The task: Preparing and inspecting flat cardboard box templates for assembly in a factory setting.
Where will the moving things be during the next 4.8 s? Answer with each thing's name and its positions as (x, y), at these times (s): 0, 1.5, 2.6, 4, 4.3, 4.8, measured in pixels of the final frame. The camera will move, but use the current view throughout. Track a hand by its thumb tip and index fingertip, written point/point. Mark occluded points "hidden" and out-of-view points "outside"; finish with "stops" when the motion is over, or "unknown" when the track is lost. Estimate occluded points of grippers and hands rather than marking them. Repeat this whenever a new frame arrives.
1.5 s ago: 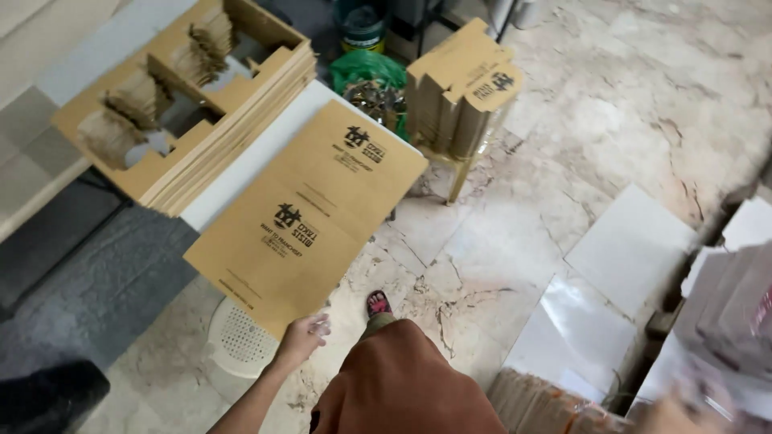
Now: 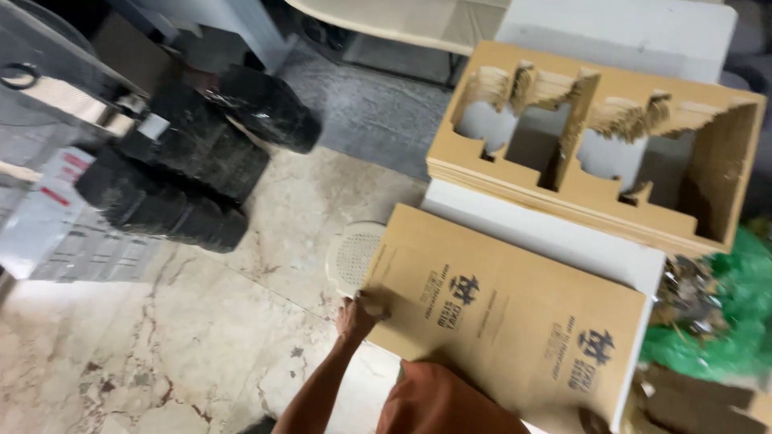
printed brown die-cut cardboard sheets: (504, 316) (498, 317) (503, 317) (500, 340) (498, 340) (508, 347)
left hand: (388, 314)/(365, 296) (375, 322)/(360, 293) (381, 316)/(364, 295) (384, 361)/(402, 371) (396, 357)/(396, 369) (408, 362)/(412, 361)
right hand: (571, 394)/(588, 425) (599, 414)/(598, 414) (628, 423)/(595, 409) outside/(586, 430) outside outside

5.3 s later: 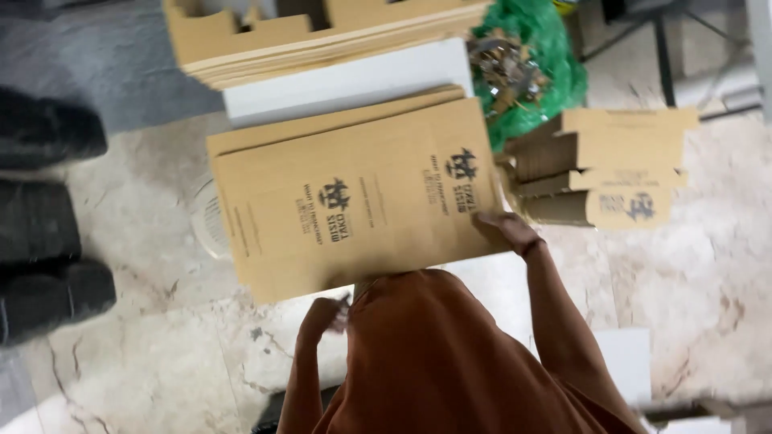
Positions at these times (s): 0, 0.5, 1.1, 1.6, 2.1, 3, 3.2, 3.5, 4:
printed brown die-cut cardboard sheets: (359, 199) (357, 188) (357, 187) (368, 182) (366, 187) (365, 187) (363, 189) (365, 187) (374, 194)
left hand: (344, 294)/(346, 304) (474, 193)/(433, 156) (438, 210)/(431, 152) (445, 201)/(460, 157) (444, 196)/(458, 167) (444, 204)/(456, 169) (447, 204)/(456, 168) (396, 139)/(385, 113) (359, 151)/(354, 117)
right hand: (471, 222)/(479, 221) (468, 214)/(483, 218) (459, 213)/(472, 219) (473, 166)/(477, 184) (451, 136)/(458, 151) (449, 114)/(455, 130) (478, 135)/(485, 136) (514, 210)/(512, 228) (393, 260)/(391, 267)

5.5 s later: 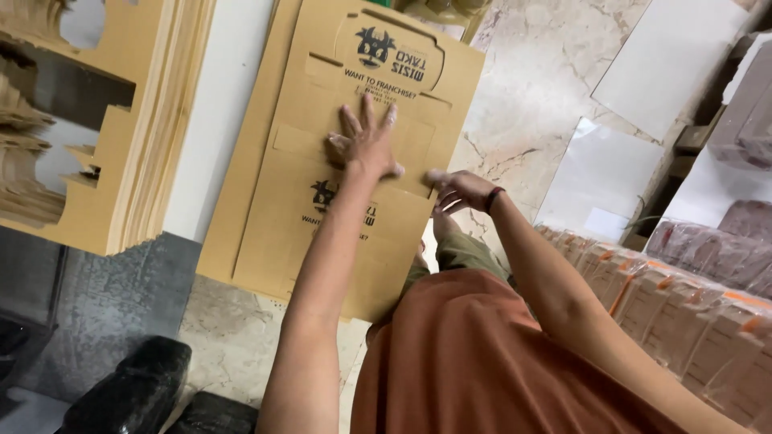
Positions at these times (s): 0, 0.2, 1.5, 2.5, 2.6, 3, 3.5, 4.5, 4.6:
printed brown die-cut cardboard sheets: (356, 159) (358, 149) (356, 149) (359, 149) (361, 145) (363, 140) (358, 155) (354, 177) (352, 173)
left hand: (398, 173)/(395, 107) (422, 181)/(414, 112) (436, 110)/(388, 64) (427, 112)/(401, 62) (425, 112)/(401, 60) (413, 101)/(410, 55) (388, 104)/(376, 63) (296, 264)/(259, 234) (320, 278)/(291, 239)
right hand: (432, 171)/(433, 185) (427, 176)/(425, 185) (433, 125)/(438, 134) (431, 115)/(437, 135) (431, 115)/(437, 135) (440, 116)/(437, 136) (449, 116)/(442, 133) (384, 308)/(385, 305) (383, 310)/(384, 306)

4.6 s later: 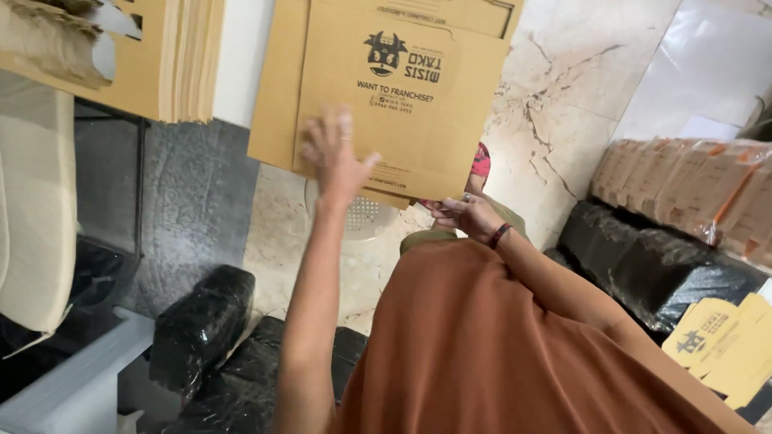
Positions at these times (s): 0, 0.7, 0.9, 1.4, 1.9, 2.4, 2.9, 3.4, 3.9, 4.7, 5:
printed brown die-cut cardboard sheets: (408, 22) (418, 18) (417, 21) (414, 19) (414, 16) (418, 10) (414, 14) (415, 18) (414, 26) (416, 16) (411, 24)
left hand: (374, 157)/(341, 107) (436, 186)/(426, 121) (432, 189)/(426, 120) (434, 192)/(426, 125) (430, 167)/(422, 94) (429, 164)/(424, 95) (468, 106)/(412, 55) (456, 116)/(411, 53) (444, 122)/(417, 56) (445, 118)/(417, 50) (456, 113)/(414, 53)
right hand: (444, 199)/(444, 198) (449, 193)/(457, 196) (452, 181)/(456, 192) (448, 178)/(455, 192) (462, 145)/(458, 165) (450, 124)/(443, 148) (451, 115)/(453, 126) (454, 113)/(452, 125) (465, 108)/(464, 117) (463, 106)/(454, 125) (458, 104)/(462, 124)

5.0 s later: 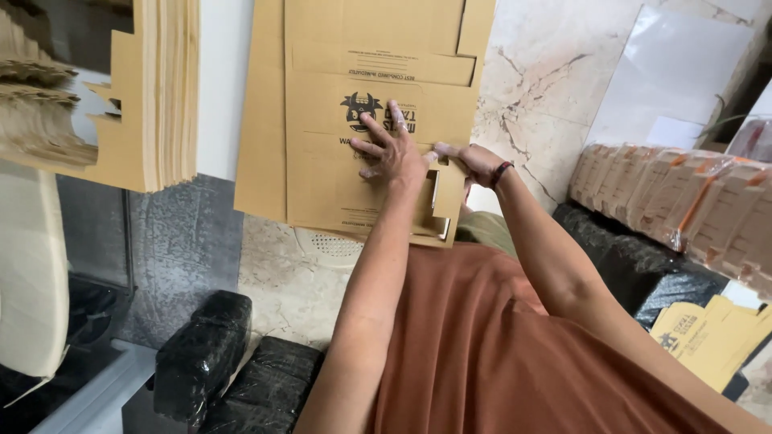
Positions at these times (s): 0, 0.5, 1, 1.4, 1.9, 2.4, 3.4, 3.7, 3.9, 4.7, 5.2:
printed brown die-cut cardboard sheets: (384, 75) (387, 68) (384, 72) (386, 68) (407, 82) (432, 100) (483, 114) (365, 103) (351, 97) (373, 67) (369, 74)
left hand: (433, 155)/(389, 103) (425, 156)/(396, 103) (412, 150)/(394, 119) (392, 164)/(418, 134) (314, 46)/(272, 42) (370, 66)/(318, 55) (399, 228)/(401, 216) (446, 188)/(430, 173) (440, 144)/(445, 143) (422, 188)/(428, 179) (399, 223)/(392, 231)
right hand: (435, 145)/(441, 160) (430, 142)/(440, 157) (395, 130)/(394, 131) (433, 123)/(439, 126) (457, 75)/(459, 78) (474, 105)/(471, 108) outside (318, 42)/outside (288, 51)/(257, 22) outside outside

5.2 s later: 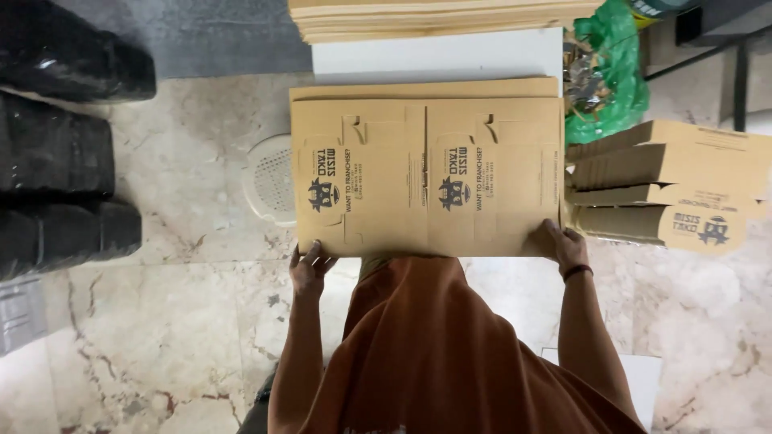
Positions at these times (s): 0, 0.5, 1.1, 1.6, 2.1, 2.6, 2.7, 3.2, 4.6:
printed brown die-cut cardboard sheets: (427, 178) (428, 175) (424, 177) (418, 177) (410, 179) (422, 173) (422, 179) (415, 178) (415, 174)
left hand: (316, 240)/(305, 236) (316, 248)/(317, 246) (313, 251)/(312, 248) (305, 245)/(293, 232) (308, 253)/(283, 244) (473, 206)/(475, 179) (497, 205)/(508, 171) (514, 200)/(527, 153) (538, 126)/(544, 94)
right hand: (539, 219)/(549, 228) (566, 162)/(536, 186) (507, 302)/(501, 290) (577, 257)/(552, 241) (650, 228)/(598, 209) (551, 229)/(562, 230) (548, 234)/(556, 236) (544, 172)/(541, 177) (538, 125)/(549, 123)

